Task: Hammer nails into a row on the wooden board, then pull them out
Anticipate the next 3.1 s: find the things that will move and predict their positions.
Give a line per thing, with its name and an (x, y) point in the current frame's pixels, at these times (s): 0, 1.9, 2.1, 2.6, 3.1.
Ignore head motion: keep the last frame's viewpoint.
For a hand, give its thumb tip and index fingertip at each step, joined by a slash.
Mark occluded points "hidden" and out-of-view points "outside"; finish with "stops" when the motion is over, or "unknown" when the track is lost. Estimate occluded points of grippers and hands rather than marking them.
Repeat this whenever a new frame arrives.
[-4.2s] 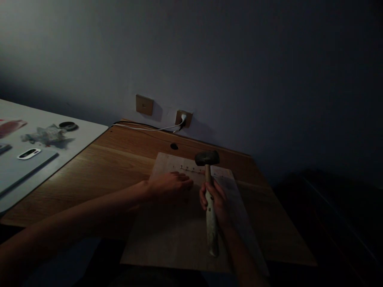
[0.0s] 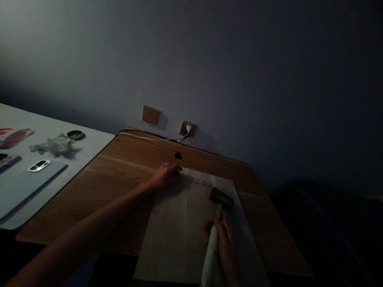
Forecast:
mallet with black head and white handle: (216, 226) (266, 231) (255, 228) (197, 217) (187, 216)
light wooden board: (197, 222) (248, 220) (238, 217) (189, 208) (179, 209)
small metal nail: (181, 174) (228, 184) (220, 181) (175, 172) hidden
small metal nail: (186, 177) (232, 186) (225, 183) (181, 172) hidden
left hand: (179, 178)/(181, 172) (238, 257)/(234, 243) (222, 244)/(221, 240) (162, 220)/(160, 224) (173, 170)/(173, 165)
right hand: (213, 215)/(209, 223) (287, 238)/(284, 237) (280, 237)/(279, 237) (237, 234)/(236, 226) (215, 173)/(215, 178)

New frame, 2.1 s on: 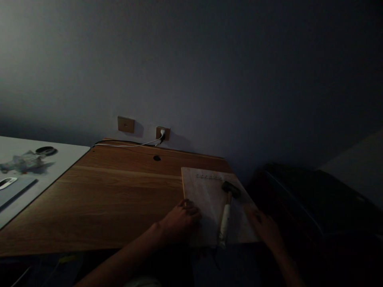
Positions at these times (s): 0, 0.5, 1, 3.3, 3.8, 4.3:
mallet with black head and white handle: (227, 207) (175, 207) (165, 208) stops
light wooden board: (214, 203) (170, 202) (160, 206) stops
small metal nail: (197, 175) (153, 171) hidden hidden hidden hidden
small metal nail: (202, 176) (159, 172) hidden hidden hidden hidden
left hand: (199, 226)/(198, 223) (141, 214)/(140, 219) (152, 171)/(152, 167) (151, 172)/(153, 173) (149, 158)/(149, 164) (155, 174)/(158, 175)
right hand: (251, 213)/(252, 214) (213, 216)/(214, 211) (191, 168)/(191, 173) (179, 170)/(180, 172) (171, 171)/(177, 171) (174, 164)/(177, 170)

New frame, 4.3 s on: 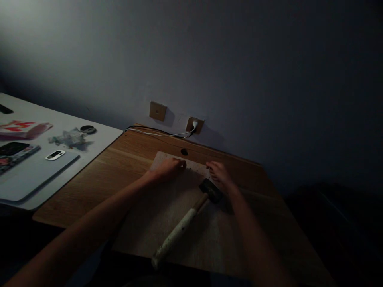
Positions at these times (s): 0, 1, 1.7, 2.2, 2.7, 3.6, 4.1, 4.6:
mallet with black head and white handle: (192, 213) (192, 213) (192, 213) (192, 213) (192, 213) (138, 189) (124, 183) (167, 200)
light wooden board: (184, 206) (184, 206) (184, 206) (184, 206) (184, 206) (144, 189) (133, 184) (165, 197)
right hand: (205, 162)/(208, 169) (206, 157)/(207, 167) (182, 155)/(183, 167) (202, 166)/(197, 168) (236, 213)/(234, 206) (184, 207)/(182, 196) (171, 209)/(170, 196) (213, 210)/(209, 208)

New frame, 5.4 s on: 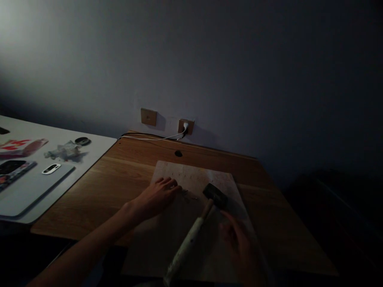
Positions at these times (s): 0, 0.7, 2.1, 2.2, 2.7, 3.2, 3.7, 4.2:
mallet with black head and white handle: (200, 222) (231, 227) (241, 220) (240, 219) (239, 213) (238, 213) (255, 212) (248, 217)
left hand: (173, 196)/(179, 193) (178, 191)/(182, 192) (219, 182)/(225, 181) (220, 182)/(225, 179) (219, 182)/(224, 178) (219, 182)/(224, 177) stops
right hand: (222, 225)/(218, 213) (230, 225)/(234, 207) (237, 203)/(235, 198) (235, 202)/(233, 199) (234, 201)/(231, 201) (234, 200)/(231, 201) (243, 193)/(243, 201) (238, 196)/(235, 194)

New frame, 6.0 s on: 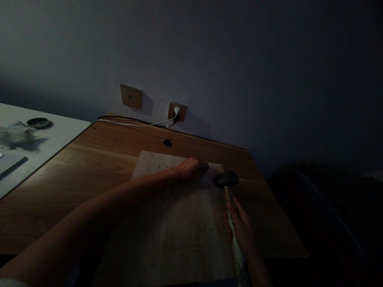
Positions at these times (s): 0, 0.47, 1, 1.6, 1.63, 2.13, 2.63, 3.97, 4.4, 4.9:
mallet with black head and white handle: (231, 218) (231, 217) (222, 205) (232, 220) (231, 221) (230, 223) (231, 223) (223, 207) (215, 207) (228, 224)
left hand: (201, 173)/(205, 173) (200, 172)/(207, 170) (201, 172)/(208, 167) (182, 180)/(188, 177) (180, 180)/(187, 178) (169, 189)/(174, 190) (192, 169)/(198, 170) (192, 173)/(199, 166) (191, 171)/(200, 164) (175, 181)/(175, 177)
right hand: (226, 200)/(223, 195) (227, 199)/(223, 195) (215, 188)/(214, 184) (228, 206)/(227, 199) (228, 206)/(227, 200) (228, 207)/(225, 199) (227, 207)/(226, 200) (219, 192)/(215, 185) (208, 190)/(207, 183) (224, 210)/(221, 202)

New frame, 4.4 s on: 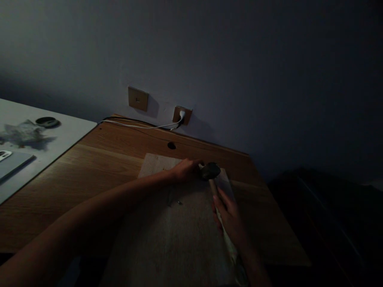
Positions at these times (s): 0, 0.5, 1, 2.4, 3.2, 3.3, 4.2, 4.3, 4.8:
mallet with black head and white handle: (219, 211) (232, 229) (231, 230) hidden (231, 232) (231, 232) (227, 227) (227, 226) (211, 210)
left hand: (195, 174)/(203, 167) (179, 184)/(179, 180) (172, 183)/(175, 183) (182, 167)/(188, 168) (188, 172)/(193, 174) (188, 172)/(192, 174) (188, 173)/(194, 172) (187, 173)/(195, 170) (187, 172)/(196, 166)
right hand: (213, 194)/(210, 187) (229, 215)/(225, 207) (228, 217)/(225, 210) unknown

